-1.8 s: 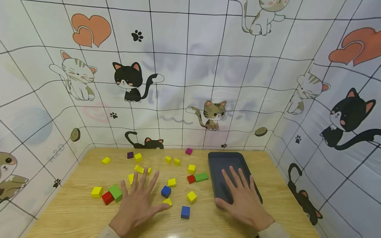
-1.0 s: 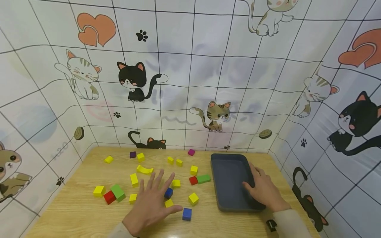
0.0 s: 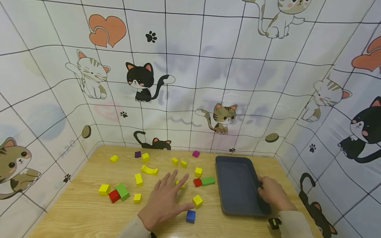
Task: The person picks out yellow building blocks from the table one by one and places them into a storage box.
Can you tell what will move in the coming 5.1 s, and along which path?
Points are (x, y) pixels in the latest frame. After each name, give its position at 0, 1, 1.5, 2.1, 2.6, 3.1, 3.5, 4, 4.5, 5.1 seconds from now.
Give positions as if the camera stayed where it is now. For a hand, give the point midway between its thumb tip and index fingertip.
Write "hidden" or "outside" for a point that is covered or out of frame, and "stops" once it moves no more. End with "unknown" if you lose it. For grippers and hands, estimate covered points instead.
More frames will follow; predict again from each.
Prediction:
yellow block: (183, 185) (184, 186) (184, 187) (189, 181) (209, 182) (230, 195) (231, 199) (239, 202) stops
left hand: (192, 190) (188, 188) (186, 188) (193, 183) (214, 184) (233, 198) (235, 201) (243, 204) stops

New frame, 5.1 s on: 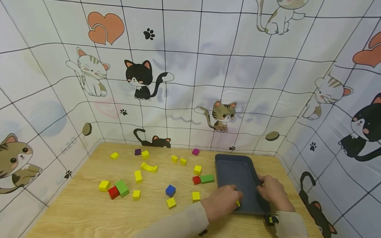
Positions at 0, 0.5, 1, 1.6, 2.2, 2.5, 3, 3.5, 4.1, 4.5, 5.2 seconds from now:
yellow block: (197, 170) (197, 170) (197, 170) (198, 170) (199, 170) (199, 169) (200, 169) (202, 166) (217, 171) (233, 179) (247, 198)
left hand: (242, 204) (238, 195) (224, 179) (206, 170) (203, 170) (202, 170) (202, 169) (206, 167) (221, 172) (236, 180) (251, 199)

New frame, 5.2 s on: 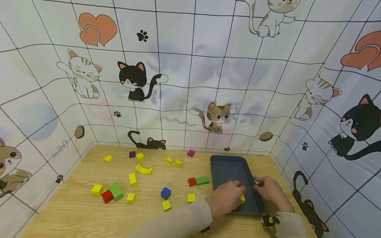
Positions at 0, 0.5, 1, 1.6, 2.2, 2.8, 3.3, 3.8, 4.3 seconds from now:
yellow block: (191, 198) (191, 198) (191, 198) (191, 198) (191, 197) (192, 198) (192, 196) (198, 191) (212, 183)
left hand: (246, 199) (247, 205) (239, 195) (206, 187) (197, 199) (198, 200) (198, 198) (203, 192) (218, 185)

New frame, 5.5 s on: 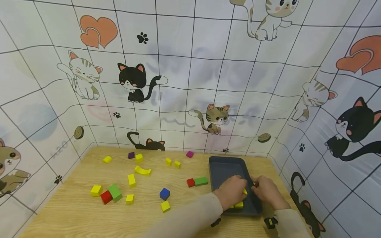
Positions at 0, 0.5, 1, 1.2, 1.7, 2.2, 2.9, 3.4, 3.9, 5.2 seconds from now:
yellow block: (245, 192) (251, 201) stops
small narrow yellow block: (177, 165) (177, 165) (177, 165) (177, 165) (177, 165) (178, 165) (179, 164) (180, 166) (181, 168) (204, 180)
left hand: (248, 194) (256, 201) (252, 200) (245, 192) (219, 176) (192, 165) (181, 166) (185, 169) (184, 169) (208, 183)

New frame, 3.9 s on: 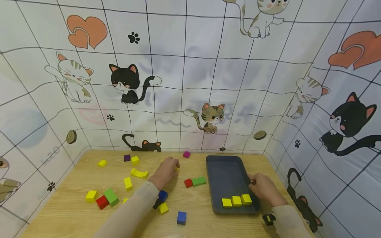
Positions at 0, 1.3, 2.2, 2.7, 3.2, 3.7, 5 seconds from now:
small narrow yellow block: (177, 169) (202, 180) (217, 195) (219, 201) stops
left hand: (181, 170) (206, 183) (222, 199) (224, 203) (224, 204) (214, 198) (170, 205)

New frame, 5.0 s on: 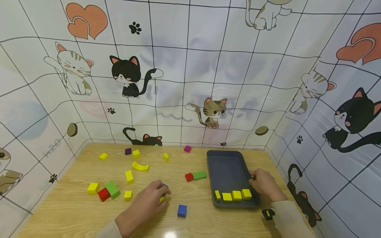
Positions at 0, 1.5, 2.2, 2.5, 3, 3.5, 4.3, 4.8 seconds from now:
yellow block: (163, 199) (167, 200) (185, 191) (197, 185) (213, 178) (220, 179) (219, 184) (216, 183)
left hand: (171, 199) (172, 202) (190, 193) (202, 187) (218, 181) (224, 181) stops

